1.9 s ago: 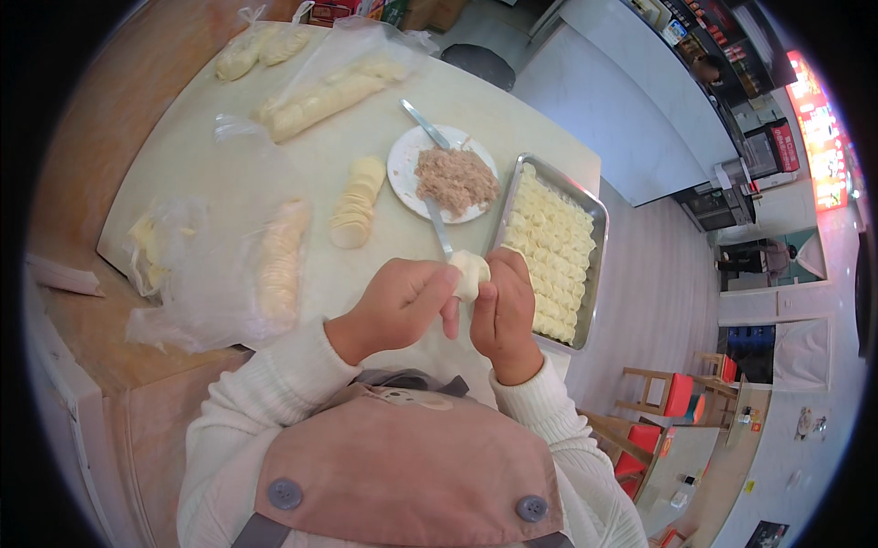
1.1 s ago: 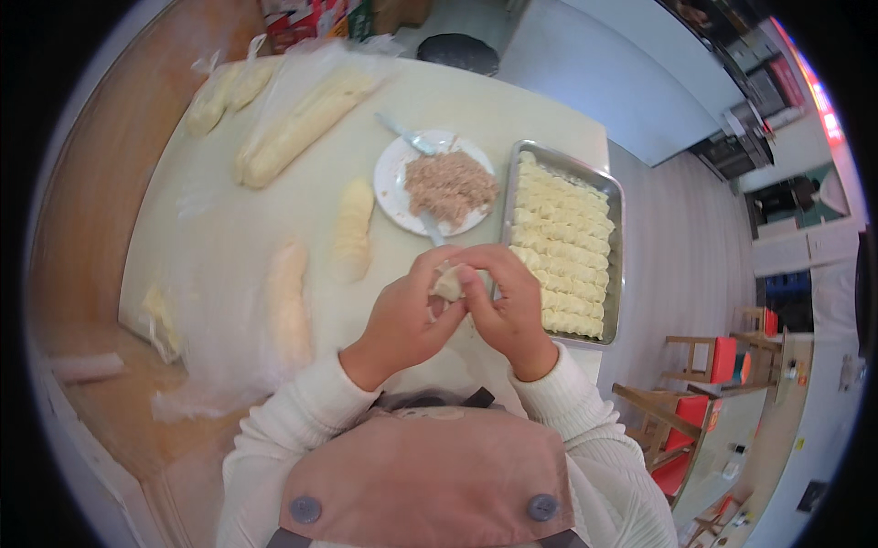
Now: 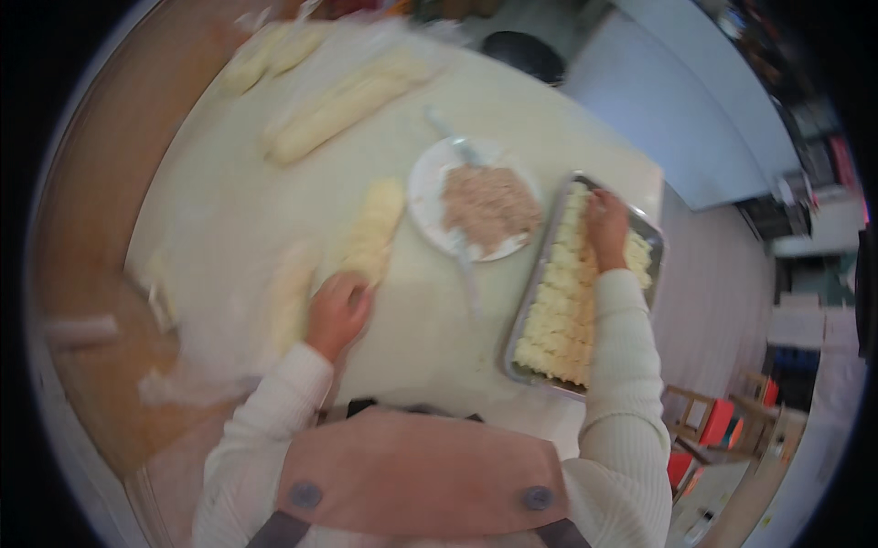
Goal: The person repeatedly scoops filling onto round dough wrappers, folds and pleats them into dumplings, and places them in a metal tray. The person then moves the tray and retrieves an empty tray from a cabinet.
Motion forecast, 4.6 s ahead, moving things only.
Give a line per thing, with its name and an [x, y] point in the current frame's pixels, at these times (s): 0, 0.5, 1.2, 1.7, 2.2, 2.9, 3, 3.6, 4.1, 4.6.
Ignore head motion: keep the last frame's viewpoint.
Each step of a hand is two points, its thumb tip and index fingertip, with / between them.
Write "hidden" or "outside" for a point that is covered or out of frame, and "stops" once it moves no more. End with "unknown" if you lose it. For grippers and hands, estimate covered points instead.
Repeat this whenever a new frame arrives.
metal filling spatula: [468, 277] [468, 277] [461, 265] [507, 260] [462, 277] [490, 259] [481, 262] [473, 254] [468, 264] [453, 275]
round dough wrapper / dumpling: hidden [384, 311] [350, 294] [430, 278] [454, 263] [441, 266] [446, 265] [450, 261] [439, 264] [449, 296]
round dough wrapper / dumpling: hidden [387, 315] [401, 353] stops
left hand: [365, 292]/[360, 287] [375, 305]/[379, 289] [333, 279]/[350, 274] [417, 257]/[437, 263] [442, 248]/[454, 241] [424, 245]/[441, 246] [432, 247]/[446, 247] [433, 241]/[448, 238] [423, 241]/[443, 237] [445, 286]/[470, 279]
right hand: [591, 196]/[596, 192] [417, 307]/[416, 305] [458, 301]/[455, 289] [516, 303]/[511, 274] [485, 315]/[473, 290] [504, 288]/[500, 267] [502, 287]/[497, 267] [489, 290]/[484, 266] [467, 277]/[465, 251] [466, 293]/[470, 273]

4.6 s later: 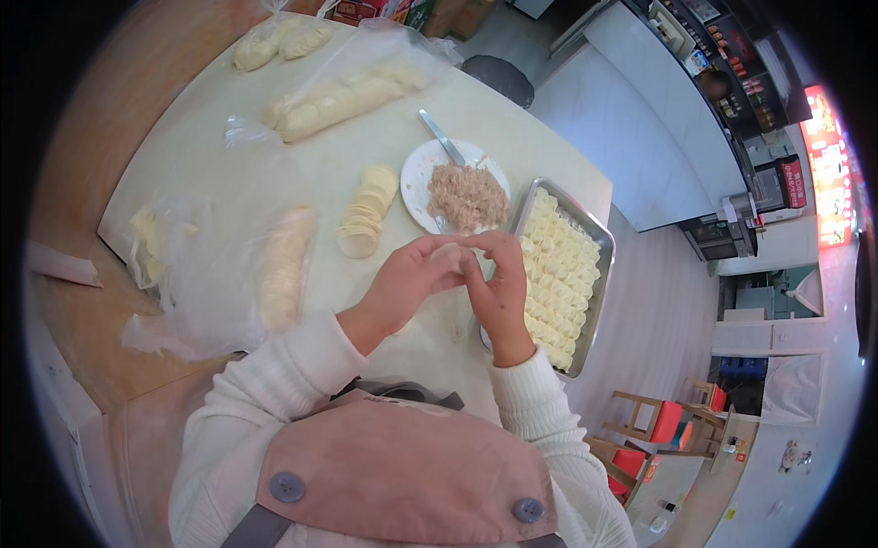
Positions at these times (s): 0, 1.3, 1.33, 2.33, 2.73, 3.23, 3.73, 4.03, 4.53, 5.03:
round dough wrapper / dumpling: [447, 256] [464, 326] [464, 327] [476, 285] [467, 278] [485, 292] [477, 283] [466, 279] [565, 208] [560, 213]
round dough wrapper / dumpling: [403, 327] [403, 327] [403, 327] hidden hidden hidden hidden hidden hidden [415, 272]
left hand: [446, 246]/[464, 243] [466, 300]/[500, 302] [465, 301]/[499, 302] [462, 287]/[447, 283] [459, 279]/[458, 299] [471, 297]/[461, 306] [490, 312]/[490, 272] [477, 300]/[475, 259] [390, 345]/[395, 329] [382, 259]/[400, 259]
right hand: [461, 255]/[466, 237] [481, 295]/[436, 274] [481, 294]/[437, 274] [502, 267]/[474, 263] [482, 285]/[466, 277] [488, 306]/[484, 298] [494, 297]/[500, 285] [479, 279]/[481, 267] [571, 205]/[570, 207] [558, 209]/[559, 209]

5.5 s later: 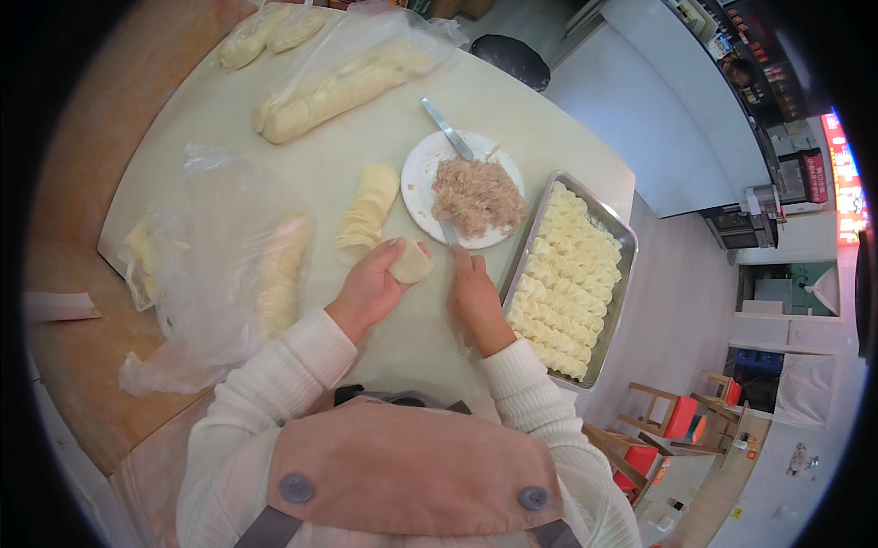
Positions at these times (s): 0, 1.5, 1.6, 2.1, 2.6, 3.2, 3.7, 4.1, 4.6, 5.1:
round dough wrapper / dumpling: [409, 262] [435, 239] [436, 242] [459, 275] [478, 361] [493, 417] [475, 425] [453, 385] [476, 333] [474, 342]
left hand: [391, 238]/[410, 237] [420, 220]/[437, 217] [424, 223]/[442, 219] [460, 267]/[482, 261] [508, 378]/[522, 346] [482, 397]/[525, 385] [476, 403]/[522, 383] [466, 415]/[498, 361] [458, 344]/[441, 330] [457, 336]/[444, 331]
right hand: [458, 276]/[459, 247] [465, 255]/[463, 232] [459, 260]/[459, 241] [478, 269]/[481, 254] [502, 353]/[503, 334] [495, 433]/[465, 361] [505, 407]/[445, 371] [482, 373]/[442, 327] [521, 308]/[488, 309] [517, 309]/[466, 301]

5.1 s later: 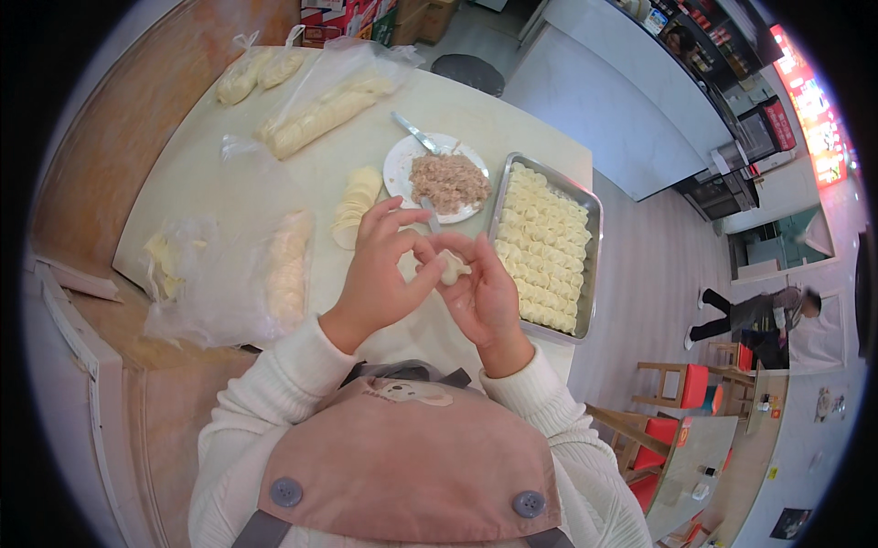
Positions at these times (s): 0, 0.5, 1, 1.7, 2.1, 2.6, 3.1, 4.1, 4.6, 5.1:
round dough wrapper / dumpling: [451, 267] [448, 249] [459, 262] [455, 245] [452, 240] [551, 192] [545, 193] hidden hidden hidden
round dough wrapper / dumpling: hidden hidden hidden hidden hidden hidden hidden [354, 237] [379, 266] [420, 237]
left hand: [436, 262]/[426, 260] [427, 243]/[432, 265] [439, 254]/[436, 291] [463, 274]/[461, 236] [425, 257]/[425, 240] [356, 261]/[348, 257] [359, 254]/[354, 250] [356, 247]/[348, 240] [373, 247]/[388, 251] [407, 224]/[418, 225]
right hand: [482, 237]/[440, 234] [466, 256]/[449, 242] [461, 270]/[462, 266] [464, 252]/[473, 237] [475, 231]/[473, 231] [555, 186]/[555, 190] [538, 190]/[540, 185] [452, 258]/[449, 237] [466, 242]/[456, 226] [457, 250]/[447, 234]

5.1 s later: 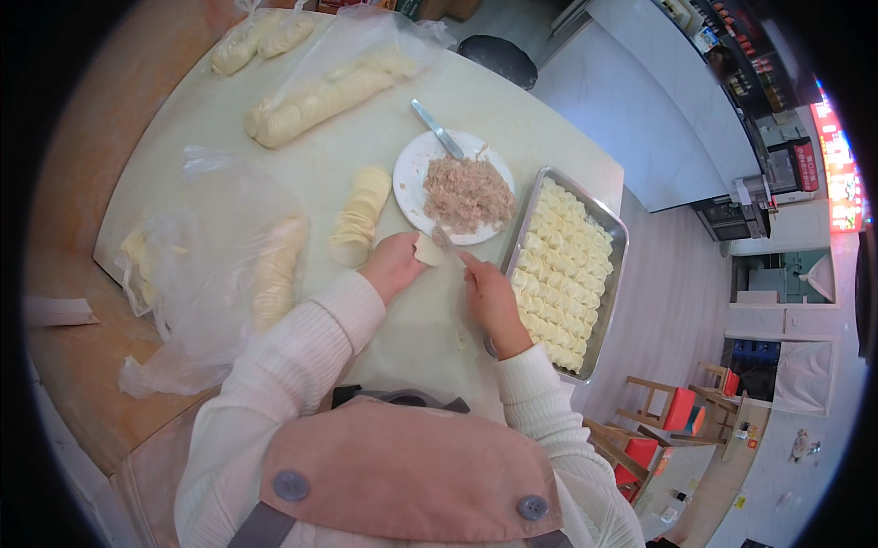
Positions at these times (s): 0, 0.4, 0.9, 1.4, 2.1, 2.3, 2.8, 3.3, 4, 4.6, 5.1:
round dough wrapper / dumpling: [428, 249] [415, 249] [427, 239] [453, 262] [472, 372] [486, 396] [480, 409] [467, 375] [473, 293] [487, 324] [484, 326]
left hand: [415, 233]/[427, 234] [400, 230]/[417, 228] [412, 220]/[428, 217] [442, 245]/[465, 240] [506, 384]/[529, 351] [495, 380]/[530, 353] [476, 378]/[527, 356] [471, 358]/[499, 360] [458, 288]/[449, 288] [465, 317]/[454, 350] [498, 365]/[505, 316]
right hand: [469, 274]/[459, 254] [467, 285]/[456, 266] [462, 258]/[461, 240] [468, 256]/[472, 244] [504, 369]/[501, 339] [509, 372]/[503, 326] [510, 388]/[443, 349] [483, 378]/[437, 324] [505, 280]/[473, 275] [490, 335]/[488, 331] [494, 338]/[502, 324]

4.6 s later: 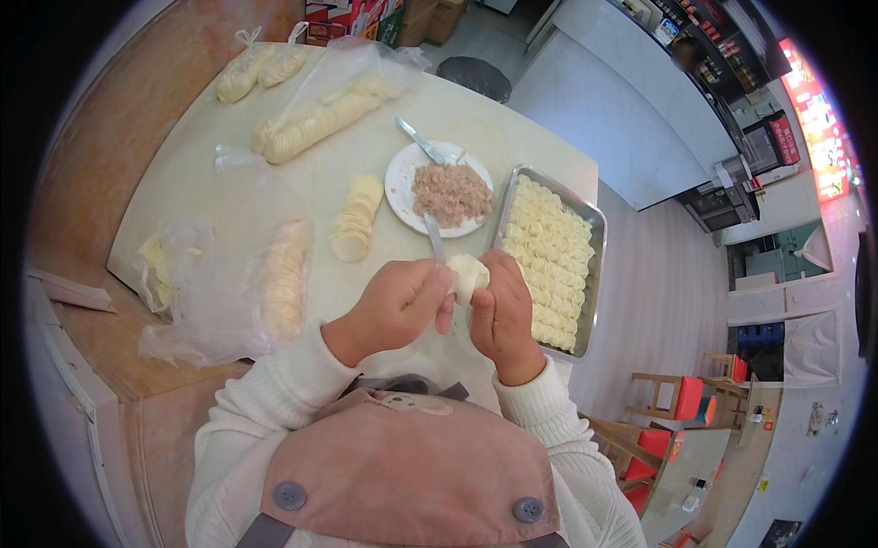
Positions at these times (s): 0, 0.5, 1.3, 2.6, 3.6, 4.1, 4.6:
metal filling spatula: [435, 238] [435, 238] [435, 238] [435, 238] [455, 235] [442, 237] [427, 247]
round dough wrapper / dumpling: [466, 277] [464, 278] [568, 210] hidden hidden hidden hidden
round dough wrapper: hidden hidden hidden [388, 272] [385, 255] [418, 246] [408, 244]
round dough wrapper: hidden hidden hidden [393, 277] [386, 305] stops
left hand: [447, 269]/[441, 304] [478, 308]/[481, 269] [356, 272]/[350, 269] [382, 273]/[384, 270] [381, 244]/[394, 245] [405, 230]/[417, 227] [390, 225]/[410, 224]
right hand: [470, 284]/[469, 286] [474, 287]/[480, 277] [572, 206]/[572, 209] [398, 273]/[392, 274] [464, 263]/[458, 239] [454, 258]/[446, 239] [445, 262]/[437, 253]

